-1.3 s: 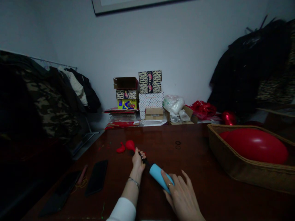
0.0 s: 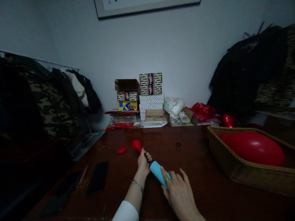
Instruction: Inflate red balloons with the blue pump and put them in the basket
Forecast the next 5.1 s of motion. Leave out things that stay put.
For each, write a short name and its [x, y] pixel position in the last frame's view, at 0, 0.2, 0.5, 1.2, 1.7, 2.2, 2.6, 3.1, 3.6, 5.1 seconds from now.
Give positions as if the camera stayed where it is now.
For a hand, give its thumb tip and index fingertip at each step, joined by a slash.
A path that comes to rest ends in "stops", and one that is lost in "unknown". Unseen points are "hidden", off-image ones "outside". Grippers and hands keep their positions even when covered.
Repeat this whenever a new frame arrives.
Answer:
blue hand pump: [158, 171] [160, 175] [169, 185] [161, 173] [161, 175] [169, 183] [163, 174] [159, 173] [168, 182] [167, 182]
left hand: [144, 147]/[145, 153] [141, 147]/[142, 151] [139, 144]/[139, 148] [145, 146]/[146, 152] [143, 147]/[143, 152] [141, 145]/[141, 150] [146, 148]/[146, 152] [143, 148]/[143, 152] [140, 147]/[140, 148] [138, 144]/[138, 147]
right hand: [167, 183]/[162, 167] [170, 188]/[165, 172] [181, 204]/[176, 183] [173, 187]/[165, 171] [171, 190]/[165, 173] [180, 201]/[174, 182] [174, 190]/[166, 173] [169, 188]/[163, 171] [179, 199]/[174, 180] [180, 199]/[172, 180]

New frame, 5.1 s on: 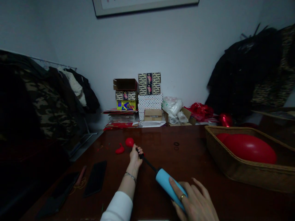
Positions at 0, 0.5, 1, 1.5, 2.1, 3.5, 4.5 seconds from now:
blue hand pump: [165, 181] [156, 170] [157, 173] [166, 181] [156, 168] [156, 169] [165, 183]
small red balloon: [130, 142] [135, 143] [132, 144] [131, 144] [135, 145] [134, 144] [131, 145]
left hand: [136, 144]/[136, 147] [142, 145]/[142, 150] [138, 146]/[139, 150] [137, 144]/[139, 148] [141, 146]/[143, 150] [139, 146]/[141, 150] [136, 146]/[137, 149]
right hand: [177, 197]/[170, 179] [166, 184]/[160, 167] [168, 187]/[162, 170] [177, 199]/[173, 179] [165, 181]/[161, 166] [165, 182]/[159, 167] [175, 200]/[170, 181]

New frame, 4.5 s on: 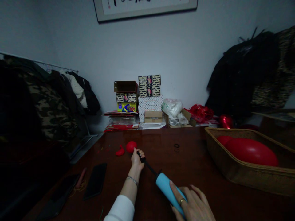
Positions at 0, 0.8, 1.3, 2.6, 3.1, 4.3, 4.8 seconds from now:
blue hand pump: [165, 185] [155, 171] [163, 186] [159, 180] [168, 185] [156, 172] [165, 186]
left hand: [136, 147]/[138, 151] [141, 149]/[143, 153] [135, 147]/[137, 151] [137, 148]/[138, 152] [135, 145]/[138, 149] [140, 150]/[143, 154] [135, 148]/[138, 150]
right hand: [175, 203]/[170, 183] [164, 184]/[158, 167] [177, 204]/[169, 184] [168, 194]/[163, 177] [179, 203]/[174, 183] [166, 184]/[159, 169] [177, 205]/[172, 187]

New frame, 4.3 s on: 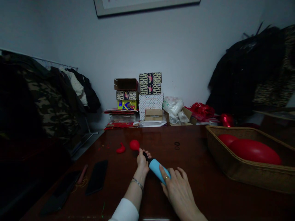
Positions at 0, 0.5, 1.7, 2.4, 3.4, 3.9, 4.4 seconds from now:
blue hand pump: [157, 169] [166, 183] [159, 174] [166, 182] [164, 182] [166, 182] [158, 172]
left hand: [141, 147]/[143, 151] [136, 145]/[139, 148] [141, 148]/[143, 151] [137, 146]/[139, 149] [137, 146]/[139, 150] [139, 145]/[140, 149] [141, 148]/[143, 152]
right hand: [167, 181]/[160, 166] [178, 202]/[173, 184] [169, 189]/[163, 172] [179, 200]/[172, 181] [176, 198]/[171, 181] [180, 200]/[173, 182] [168, 186]/[162, 170]

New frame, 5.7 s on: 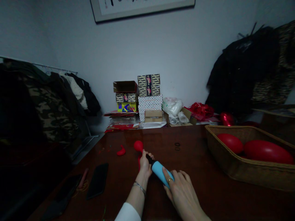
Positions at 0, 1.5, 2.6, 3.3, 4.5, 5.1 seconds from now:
blue hand pump: [159, 171] [168, 186] [161, 175] [161, 172] [162, 171] [157, 169]
small red balloon: [138, 145] [131, 145] [132, 147] [135, 145] [138, 146] [135, 144]
left hand: [145, 149]/[147, 154] [136, 146]/[138, 151] [138, 148]/[140, 151] [143, 147]/[144, 151] [145, 147]/[147, 151] [141, 147]/[143, 151]
right hand: [169, 184]/[163, 169] [180, 205]/[174, 185] [171, 190]/[166, 173] [171, 186]/[165, 171] [173, 185]/[168, 170] [166, 181]/[162, 165]

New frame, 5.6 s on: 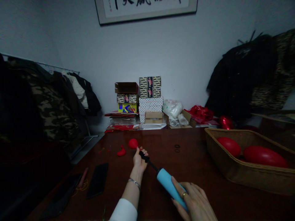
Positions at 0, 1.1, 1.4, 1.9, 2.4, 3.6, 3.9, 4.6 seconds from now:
blue hand pump: [166, 180] [161, 174] [165, 178] [158, 169] [160, 174] [158, 172] [161, 177] [165, 181]
left hand: [139, 147]/[140, 149] [140, 148]/[141, 151] [139, 148]/[140, 150] [143, 148]/[145, 151] [142, 149]/[143, 152] [143, 150]/[145, 154] [141, 151]/[142, 154] [138, 148]/[139, 151]
right hand: [176, 199]/[173, 180] [171, 189]/[166, 173] [177, 194]/[171, 178] [167, 181]/[162, 167] [170, 191]/[164, 174] [167, 185]/[162, 170] [170, 193]/[165, 177] [177, 197]/[170, 179]

